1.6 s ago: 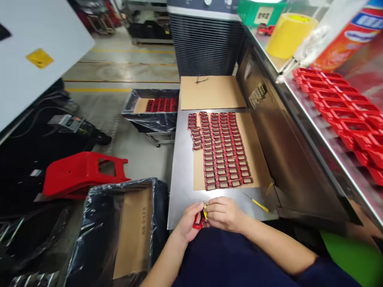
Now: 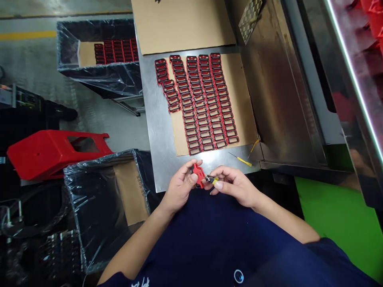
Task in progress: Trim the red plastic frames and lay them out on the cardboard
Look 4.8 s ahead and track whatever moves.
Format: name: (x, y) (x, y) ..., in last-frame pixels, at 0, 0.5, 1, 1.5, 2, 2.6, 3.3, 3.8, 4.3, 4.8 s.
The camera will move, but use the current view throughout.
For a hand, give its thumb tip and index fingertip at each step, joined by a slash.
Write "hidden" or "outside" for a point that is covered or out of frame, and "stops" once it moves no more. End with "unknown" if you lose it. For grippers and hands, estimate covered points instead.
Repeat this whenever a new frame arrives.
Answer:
red and black plastic frame: (199, 175) (201, 181) (204, 185) (205, 184) (200, 185) (200, 186) (195, 184) (202, 187) (202, 195) (202, 196)
small metal clippers with yellow grip: (212, 181) (222, 170) (217, 173) (214, 195) (221, 182) (220, 176) (201, 199) (207, 187) (216, 205) (215, 203)
left hand: (197, 175)/(198, 162) (207, 195)/(198, 160) (205, 198)/(205, 168) (207, 200)/(202, 171) (203, 199)/(196, 171) (201, 197)/(197, 170) (188, 175)/(201, 183) (207, 198)/(202, 172) (210, 220)/(203, 178) (210, 222)/(203, 179)
right hand: (215, 185)/(209, 180) (225, 170)/(217, 171) (220, 171)/(212, 177) (215, 202)/(211, 195) (221, 189)/(217, 182) (219, 181)/(216, 176) (202, 208)/(198, 198) (210, 188)/(208, 191) (215, 212)/(214, 203) (211, 214)/(213, 210)

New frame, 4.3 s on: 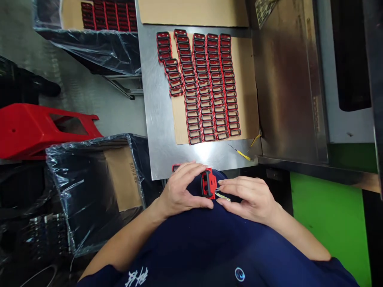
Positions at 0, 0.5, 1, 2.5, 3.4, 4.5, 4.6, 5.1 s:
red and black plastic frame: (208, 183) (209, 185) (208, 183) (175, 97) (177, 101) stops
red and black plastic frame: (176, 168) (176, 168) (176, 168) (176, 168) (184, 166) (202, 174) (201, 174) (205, 173)
small metal clippers with yellow grip: (221, 195) (222, 192) (221, 190) (233, 173) (226, 166) (217, 174) (223, 174) (212, 169)
left hand: (214, 209)/(209, 166) (214, 211)/(210, 167) (213, 209)/(209, 167) (184, 98)/(168, 100) (179, 170)/(184, 161) (205, 190)/(201, 159) stops
right hand: (220, 201)/(220, 192) (217, 203)/(219, 199) (217, 201)/(216, 197) (235, 176)/(236, 175) (230, 165)/(230, 172) (219, 180)/(223, 182) (225, 174)/(227, 180) (217, 168)/(217, 172)

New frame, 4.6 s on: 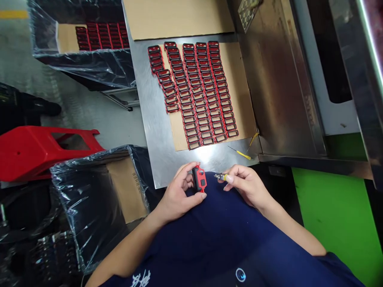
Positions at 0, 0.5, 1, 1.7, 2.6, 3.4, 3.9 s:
red and black plastic frame: (199, 179) (204, 178) (199, 179) (209, 171) (195, 178) (195, 186) (195, 186)
small metal clippers with yellow grip: (222, 177) (210, 173) (201, 200) (222, 159) (222, 174) (213, 191) (213, 190)
left hand: (206, 194)/(199, 164) (205, 192)/(202, 162) (204, 187)/(202, 169) (208, 182)/(206, 177) (203, 199)/(196, 166) (208, 200)/(202, 168) (209, 203)/(201, 167)
right hand: (224, 177)/(227, 182) (215, 171)/(216, 176) (210, 207)/(215, 202) (227, 156)/(223, 163) (225, 188)/(227, 186) (213, 202)/(215, 198) (213, 201)/(215, 198)

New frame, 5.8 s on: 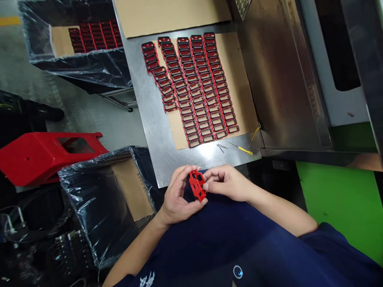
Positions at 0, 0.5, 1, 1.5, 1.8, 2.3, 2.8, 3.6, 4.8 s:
red and black plastic frame: (197, 186) (199, 193) (200, 194) (195, 187) (196, 183) (194, 183) (197, 185) (199, 174) (201, 176)
left hand: (204, 199)/(191, 167) (204, 198)/(197, 179) (204, 201)/(197, 181) (203, 203)/(188, 170) (204, 200)/(192, 166) (203, 199)/(189, 169) (202, 194)/(197, 164) (198, 186)/(196, 158) (217, 189)/(200, 160)
right hand: (204, 189)/(199, 187) (203, 189)/(206, 197) (203, 189)/(211, 198) (212, 180)/(201, 179) (210, 195)/(196, 183) (205, 198)/(196, 181) (205, 185)/(200, 179) (205, 181)/(201, 177) (210, 182)/(202, 182)

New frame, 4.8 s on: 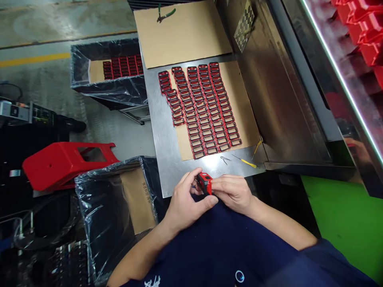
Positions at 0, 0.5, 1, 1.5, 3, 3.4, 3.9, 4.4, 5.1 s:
red and black plastic frame: (204, 184) (204, 184) (203, 185) (204, 185) (214, 192) (219, 184) (207, 177) (145, 94) (145, 76)
left hand: (217, 197)/(204, 169) (211, 195)/(199, 164) (206, 192)/(194, 167) (207, 193)/(196, 170) (212, 199)/(198, 177) (221, 194)/(204, 168) (210, 183)/(202, 159) (150, 96)/(145, 93) (155, 70)/(152, 65)
right hand: (212, 190)/(204, 190) (215, 181)/(209, 177) (219, 182)/(208, 176) (210, 181)/(204, 170) (216, 189)/(205, 183) (224, 185)/(209, 186) (208, 176)/(201, 171) (200, 161)/(203, 161) (204, 166)/(206, 170)

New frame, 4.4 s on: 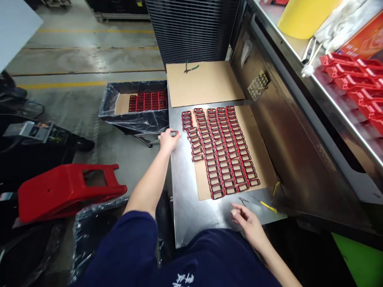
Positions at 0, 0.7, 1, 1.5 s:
red and black plastic frame: (174, 133) (172, 115) stops
left hand: (180, 136)/(175, 132) (184, 112)/(181, 108) (190, 109)/(187, 107) (194, 111)/(191, 108)
right hand: (232, 211)/(229, 206) (232, 214)/(229, 214) (235, 218)/(231, 217) (235, 220)/(230, 219)

